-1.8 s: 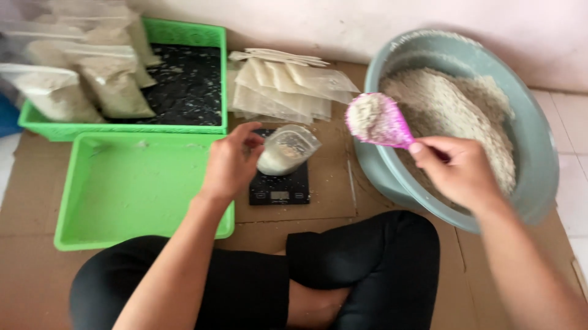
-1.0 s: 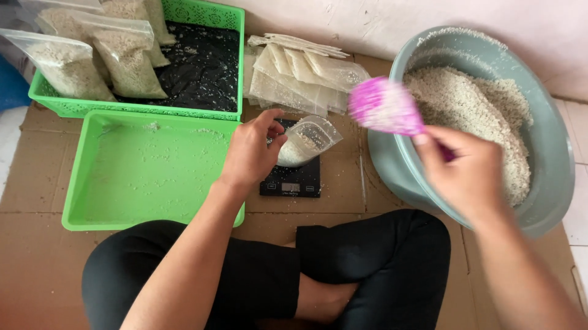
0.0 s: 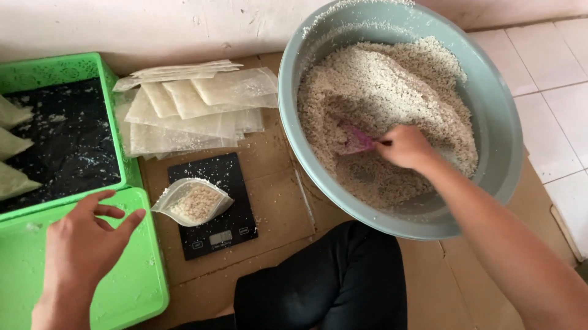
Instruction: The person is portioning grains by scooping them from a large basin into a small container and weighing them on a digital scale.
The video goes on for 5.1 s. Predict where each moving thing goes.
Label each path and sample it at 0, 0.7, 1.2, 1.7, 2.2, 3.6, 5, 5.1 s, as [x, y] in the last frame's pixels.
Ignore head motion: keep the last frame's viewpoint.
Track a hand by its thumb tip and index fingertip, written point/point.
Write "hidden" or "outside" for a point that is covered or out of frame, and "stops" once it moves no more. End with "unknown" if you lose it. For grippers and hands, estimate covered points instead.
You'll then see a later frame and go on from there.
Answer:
pink plastic scoop: [356, 139] [387, 139] [236, 165] [190, 200] [356, 123] [394, 147] [337, 105] [378, 107]
left hand: [140, 213]/[117, 198] [123, 219]/[109, 192] [158, 243]/[161, 211] [161, 243]/[162, 211] [124, 228]/[122, 190] [136, 222]/[124, 200] [147, 205]/[122, 184] [141, 202]/[122, 182]
right hand: [379, 146]/[378, 151] [421, 157]/[422, 162] [277, 179]/[281, 186] [239, 214]/[231, 203] [389, 149]/[389, 140] [421, 163]/[423, 181] [370, 140]/[371, 132] [413, 133]/[408, 135]

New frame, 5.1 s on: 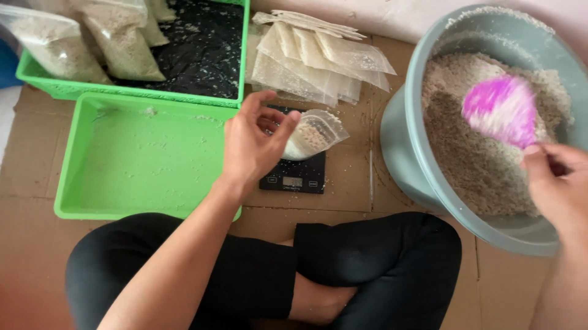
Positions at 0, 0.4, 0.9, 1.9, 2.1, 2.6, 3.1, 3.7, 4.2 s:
pink plastic scoop: [504, 115] [449, 150] [447, 148] [364, 120] [344, 120] [398, 107] [493, 135] [457, 122] [439, 128]
left hand: [298, 115]/[278, 96] [247, 86]/[243, 88] [253, 81]/[248, 84] [290, 143]/[298, 133] [294, 143]/[300, 134] [292, 137]/[301, 134] [300, 139]/[308, 130] [298, 139]/[309, 126] [301, 134]/[308, 105]
right hand: [533, 148]/[524, 149] [469, 161]/[479, 175] [463, 160]/[457, 170] [393, 146]/[392, 140] [378, 141]/[375, 133] [433, 139]/[432, 125] [509, 165]/[498, 167] [478, 142]/[478, 154] [454, 141]/[448, 153]

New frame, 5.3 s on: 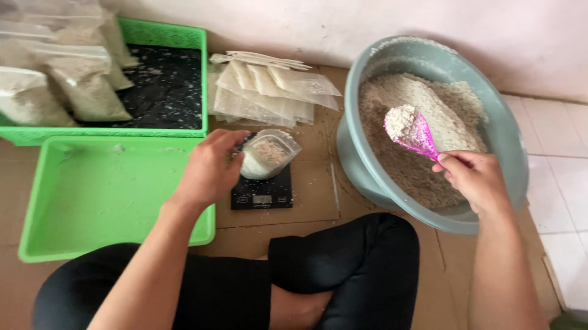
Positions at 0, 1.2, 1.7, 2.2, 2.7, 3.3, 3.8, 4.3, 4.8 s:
pink plastic scoop: [415, 133] [394, 112] [391, 136] [387, 158] stops
left hand: [240, 155]/[248, 132] [239, 154]/[253, 135] [238, 156]/[242, 138] [245, 160]/[246, 141] [249, 155]/[251, 134] [245, 162]/[251, 143] stops
right hand: [441, 157]/[435, 157] [421, 141]/[423, 130] [356, 156]/[357, 141] [295, 152]/[294, 145] [299, 143]/[299, 142] stops

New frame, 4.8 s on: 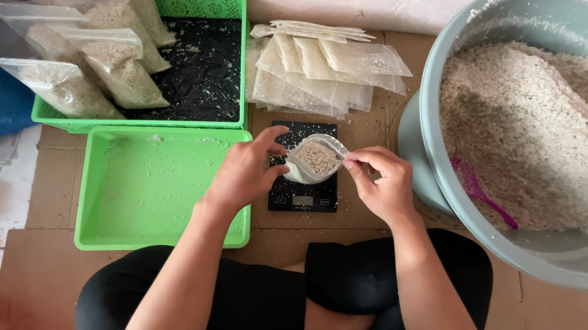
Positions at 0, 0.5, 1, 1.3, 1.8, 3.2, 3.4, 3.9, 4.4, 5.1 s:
pink plastic scoop: [471, 183] [471, 183] [471, 183] [471, 183] [471, 183] [468, 173] [474, 168] [535, 187] [580, 181] [354, 160]
left hand: [283, 171]/[287, 132] [285, 167]/[296, 130] [290, 166]/[299, 138] [282, 175]/[292, 134] [248, 197]/[250, 177] [254, 204]/[247, 172] [256, 202]/[247, 171] [267, 211]/[263, 173] [272, 220]/[264, 182] [279, 231]/[282, 162]
right hand: [347, 158]/[345, 157] [348, 158]/[347, 161] [353, 160]/[352, 165] [351, 170]/[346, 160] [356, 180]/[356, 180] [492, 180]/[507, 206] [502, 178]/[509, 206] [575, 213]/[561, 235] outside [390, 186]/[402, 182]

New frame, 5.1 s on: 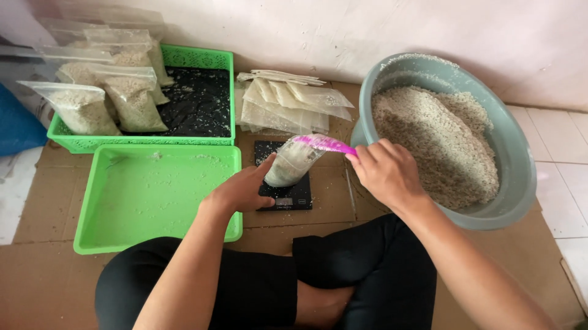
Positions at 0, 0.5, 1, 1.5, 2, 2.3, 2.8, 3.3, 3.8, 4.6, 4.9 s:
pink plastic scoop: [325, 144] [387, 115] [443, 146] [425, 161] [409, 175] stops
clear zip pouch of grains: [294, 161] [294, 161] [294, 161] [294, 161] [303, 151] [302, 154] [299, 156] [299, 156] [301, 155] [298, 159] [297, 159]
left hand: [274, 205]/[273, 155] [258, 201]/[255, 159] [256, 183]/[237, 166] [274, 164]/[275, 134] [285, 151]/[291, 124] [281, 155]/[288, 128] [263, 165]/[270, 136] [262, 157]/[266, 129] [299, 164]/[297, 122] [288, 157]/[296, 132] [281, 161]/[290, 130]
right hand: [350, 156]/[357, 153] [406, 142]/[401, 147] [466, 169]/[457, 170] [394, 157]/[391, 149] [322, 148]/[324, 145] [323, 150]/[324, 150] [322, 161]/[323, 143] [320, 165]/[320, 138] [305, 163]/[311, 135] [307, 157]/[306, 155] [307, 157]/[306, 155]

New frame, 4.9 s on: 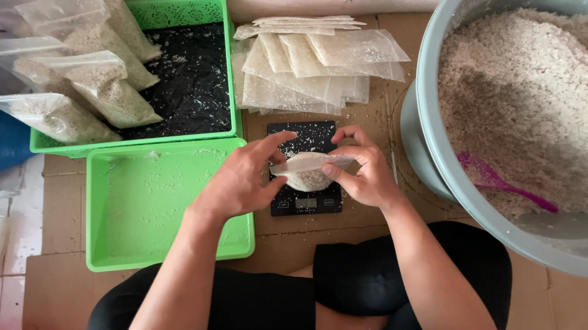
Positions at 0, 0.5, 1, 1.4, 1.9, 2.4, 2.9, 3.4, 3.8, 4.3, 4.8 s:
left hand: [282, 182]/[294, 135] [277, 179]/[284, 135] [277, 177]/[285, 133] [282, 176]/[289, 137] [287, 173]/[296, 136] [293, 175]/[306, 136] [301, 175]/[313, 135] [303, 178]/[313, 139] [303, 176]/[313, 138] stops
right hand: [324, 167]/[322, 162] [323, 166]/[321, 162] [323, 166]/[322, 162] [322, 168]/[323, 165] [322, 170]/[325, 165] [317, 173]/[321, 170] [316, 172]/[321, 169] [311, 179]/[317, 174] [320, 175]/[327, 172] [334, 172]/[339, 171] [343, 167]/[348, 168]

